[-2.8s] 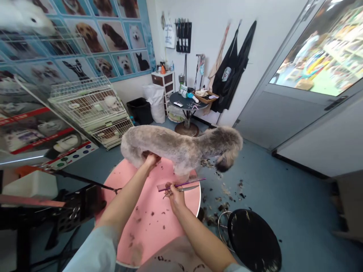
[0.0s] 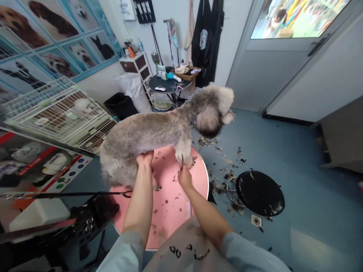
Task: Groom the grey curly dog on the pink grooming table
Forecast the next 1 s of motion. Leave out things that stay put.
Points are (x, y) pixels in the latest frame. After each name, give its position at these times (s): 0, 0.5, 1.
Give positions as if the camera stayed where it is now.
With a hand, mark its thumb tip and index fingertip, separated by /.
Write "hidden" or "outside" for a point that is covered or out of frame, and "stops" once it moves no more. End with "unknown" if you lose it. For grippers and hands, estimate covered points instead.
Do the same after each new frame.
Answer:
metal grooming scissors: (182, 165) (179, 162) (182, 157)
right hand: (180, 172)/(181, 169) (173, 168)/(177, 165) (174, 161)/(178, 160)

